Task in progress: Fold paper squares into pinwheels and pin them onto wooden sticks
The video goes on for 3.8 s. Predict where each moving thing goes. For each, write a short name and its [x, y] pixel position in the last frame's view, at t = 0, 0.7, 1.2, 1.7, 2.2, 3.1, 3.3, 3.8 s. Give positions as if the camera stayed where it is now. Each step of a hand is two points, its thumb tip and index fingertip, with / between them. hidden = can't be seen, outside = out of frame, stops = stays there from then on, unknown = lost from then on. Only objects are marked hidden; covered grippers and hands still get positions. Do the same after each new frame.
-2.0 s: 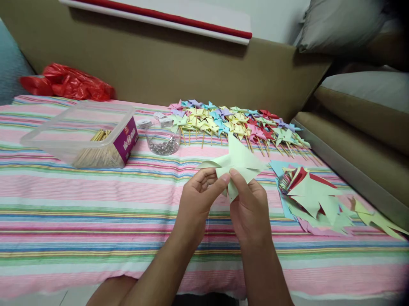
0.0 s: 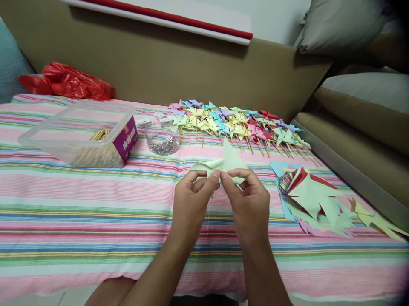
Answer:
light green pinwheel paper: [224, 166] [224, 166] [223, 166] [224, 183] [234, 168] [205, 164] [206, 164] [217, 167]
left hand: [223, 171]/[215, 178] [223, 171]/[214, 179] [222, 169]/[213, 181] [223, 183]/[222, 191] [231, 180]/[222, 173] [204, 162]/[202, 172] [205, 163]/[203, 173] [221, 170]/[214, 179]
right hand: [223, 173]/[228, 176] [223, 171]/[229, 177] [224, 174]/[251, 157] [221, 185]/[218, 177] [230, 169]/[231, 172] [215, 184]/[226, 163] [217, 181]/[218, 181] [227, 172]/[228, 176]

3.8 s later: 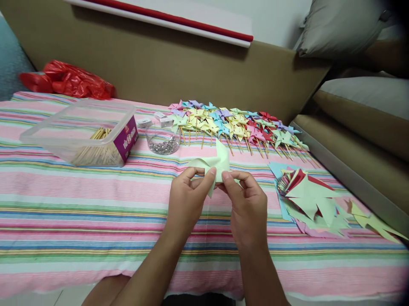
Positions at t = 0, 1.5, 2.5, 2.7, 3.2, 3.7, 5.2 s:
light green pinwheel paper: [216, 167] [195, 164] [184, 158] [184, 159] [191, 158] [156, 148] [209, 164]
left hand: [220, 170]/[213, 179] [196, 166]/[189, 180] [175, 162]/[186, 169] [175, 161]/[187, 169] [179, 164]/[192, 172] [147, 149]/[155, 160] [209, 173]/[200, 183]
right hand: [226, 172]/[227, 176] [202, 185]/[206, 184] [168, 145]/[171, 140] [169, 146]/[170, 140] [164, 141]/[168, 139] [217, 174]/[221, 177] [216, 178]/[211, 179]

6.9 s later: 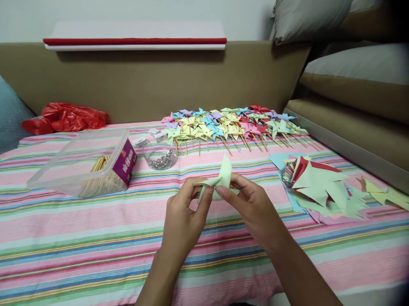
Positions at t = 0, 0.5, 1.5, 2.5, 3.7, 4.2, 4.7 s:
light green pinwheel paper: [219, 178] [220, 179] [219, 185] [213, 197] [229, 166] hidden hidden
left hand: [212, 190]/[213, 184] [213, 189]/[213, 190] [211, 192]/[215, 186] [204, 196]/[212, 188] [44, 143]/[53, 151] [111, 160]/[104, 159] [100, 124]/[106, 134]
right hand: [219, 187]/[214, 181] [219, 185]/[214, 182] [218, 185]/[217, 185] [224, 191]/[221, 190] [227, 166]/[223, 158] unknown

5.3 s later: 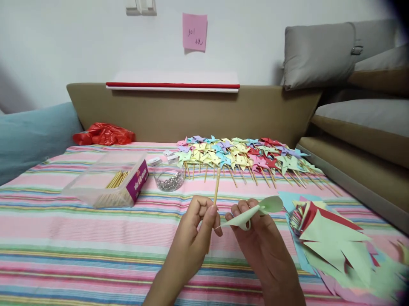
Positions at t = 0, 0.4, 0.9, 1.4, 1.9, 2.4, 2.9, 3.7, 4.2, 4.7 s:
light green pinwheel paper: [251, 216] [252, 224] [272, 217] [267, 211] [266, 210] [261, 235] [259, 232] [261, 234] [260, 230] [230, 185]
small metal pin: [248, 225] [252, 223] [257, 221] [262, 219] [260, 219] hidden hidden hidden hidden [228, 185]
wooden stick: [215, 202] [221, 209] [199, 201] [193, 203] [217, 197] [236, 215] [240, 217] [232, 222] [238, 223] [212, 204]
left hand: [215, 206]/[216, 216] [221, 214]/[220, 221] [196, 192]/[197, 196] [200, 204]/[203, 188] [216, 211]/[220, 204] [232, 233]/[239, 222] [234, 233]/[242, 223] [216, 228]/[229, 236] [212, 230]/[225, 248] [208, 211]/[212, 200]
right hand: [253, 209]/[248, 208] [260, 215]/[256, 215] [272, 211]/[270, 210] [272, 206]/[266, 203] [270, 205]/[263, 202] [255, 222]/[261, 223] [258, 222]/[262, 222] [259, 224]/[261, 223] [256, 220]/[257, 221] [245, 200]/[250, 187]

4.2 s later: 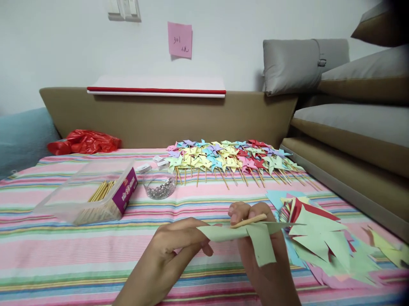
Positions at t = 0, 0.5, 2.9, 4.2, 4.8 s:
light green pinwheel paper: [252, 233] [221, 190] hidden hidden hidden
wooden stick: [231, 227] [205, 210] hidden hidden hidden
light green pinwheel paper: [320, 234] [320, 234] [320, 234] [315, 230] [330, 228]
left hand: [206, 238]/[220, 255] [201, 218]/[205, 206] [201, 212]/[208, 219] [205, 233]/[208, 233] [208, 233]/[210, 235]
right hand: [248, 223]/[249, 223] [237, 203]/[241, 190] [301, 161]/[301, 173] [302, 236]/[297, 225] [340, 230]/[324, 226]

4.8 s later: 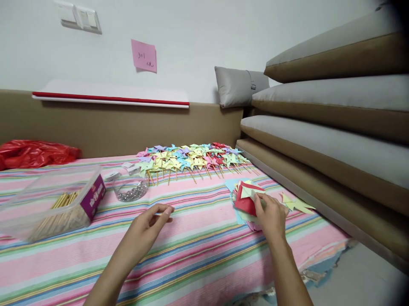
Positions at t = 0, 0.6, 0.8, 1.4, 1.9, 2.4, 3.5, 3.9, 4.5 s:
light green pinwheel paper: [251, 194] [242, 190] [197, 209] [161, 212] [150, 211] [144, 216] [155, 221] [151, 221] [138, 221]
left hand: [173, 210]/[176, 214] [181, 213]/[182, 209] [186, 213]/[183, 204] [167, 205]/[168, 204] [165, 212]/[170, 204] [171, 218]/[171, 207] [170, 226]/[161, 206] [172, 217]/[171, 221] [156, 213]/[156, 220]
right hand: [259, 196]/[254, 197] [264, 189]/[260, 187] [219, 192]/[216, 193] [188, 220]/[181, 208] [175, 222]/[171, 224] [175, 218]/[176, 219] [176, 214]/[174, 207] [174, 215]/[170, 209] [167, 235]/[165, 228]

